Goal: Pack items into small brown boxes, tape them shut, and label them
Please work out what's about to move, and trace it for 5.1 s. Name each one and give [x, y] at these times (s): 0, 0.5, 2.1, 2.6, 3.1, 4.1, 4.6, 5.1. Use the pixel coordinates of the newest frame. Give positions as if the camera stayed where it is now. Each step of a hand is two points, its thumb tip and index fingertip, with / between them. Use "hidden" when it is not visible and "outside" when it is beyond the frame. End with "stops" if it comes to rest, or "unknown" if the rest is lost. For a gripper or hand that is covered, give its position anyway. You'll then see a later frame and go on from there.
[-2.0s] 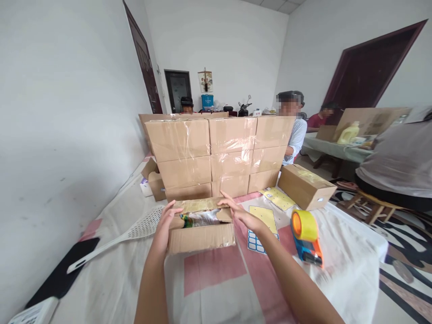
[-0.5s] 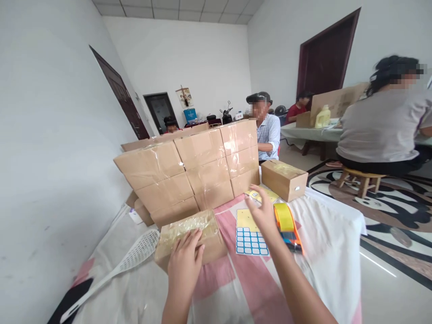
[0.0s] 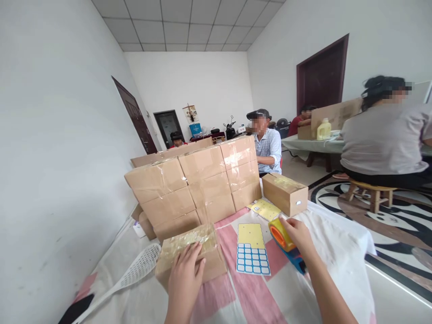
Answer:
tape dispenser with yellow roll: [286, 241] [275, 238] [256, 234] [262, 232] [265, 238] [262, 241] [263, 241] [251, 244]
right hand: [279, 217]/[282, 229] [265, 225]/[266, 225] [265, 218]/[259, 211] [272, 219]/[263, 219] [276, 217]/[266, 221] [271, 220]/[266, 225] [272, 222]/[269, 225] [266, 223]/[258, 229]

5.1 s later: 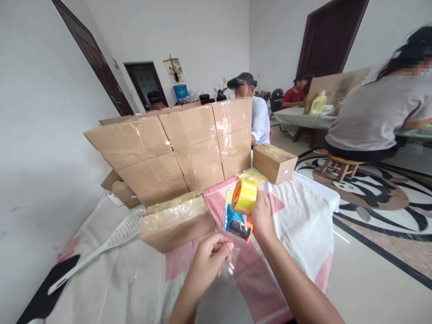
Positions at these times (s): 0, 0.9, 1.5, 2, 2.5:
tape dispenser with yellow roll: [242, 208] [250, 196] [250, 199] [247, 201] [243, 206]
left hand: [234, 243]/[233, 248] [237, 232]/[235, 236] [240, 227]/[233, 243] stops
right hand: [258, 189]/[249, 195] [268, 182]/[257, 187] [266, 182]/[257, 187] [263, 183]/[254, 191] [253, 186]/[246, 192]

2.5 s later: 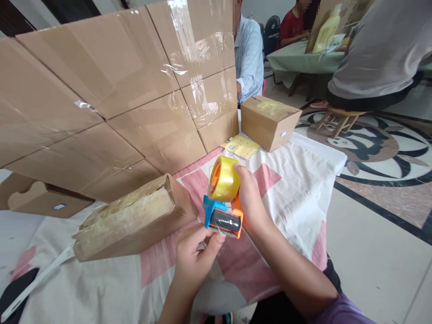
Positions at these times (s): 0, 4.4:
tape dispenser with yellow roll: [224, 195] [263, 168]
right hand: [238, 164]/[229, 172] [132, 307]/[129, 286]

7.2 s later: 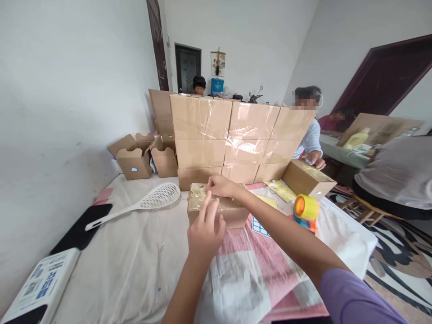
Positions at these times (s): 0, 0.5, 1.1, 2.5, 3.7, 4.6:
small brown cardboard box: [219, 206] [218, 204] [219, 202] [238, 199] stops
sheet of blue-bordered labels: [263, 217] [263, 217] [263, 217] [272, 227] [273, 221] [278, 227]
left hand: [217, 215]/[217, 200] [219, 210]/[212, 196] [218, 212]/[209, 200] [263, 233]/[272, 236] [272, 230]/[270, 220] [267, 229]/[272, 227]
right hand: [209, 191]/[211, 192] [206, 190]/[213, 187] [256, 186]/[259, 185] [283, 208]/[278, 208] [280, 228]/[272, 227] [279, 230]/[274, 230]

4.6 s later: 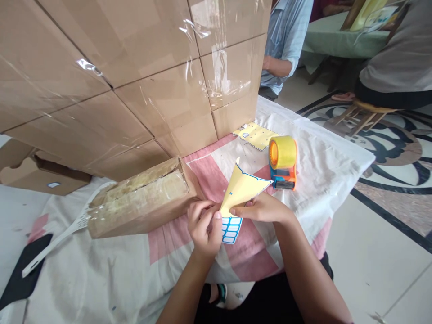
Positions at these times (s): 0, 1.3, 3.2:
small brown cardboard box: [142, 200] [142, 200] [153, 195]
sheet of blue-bordered labels: [236, 200] [236, 181] [244, 179]
small label sticker: hidden [218, 207] [204, 196]
left hand: [216, 213]/[224, 207] [211, 207]/[218, 214] [142, 200]/[147, 190]
right hand: [232, 211]/[228, 208] [240, 182]/[235, 179] [203, 199]/[206, 199]

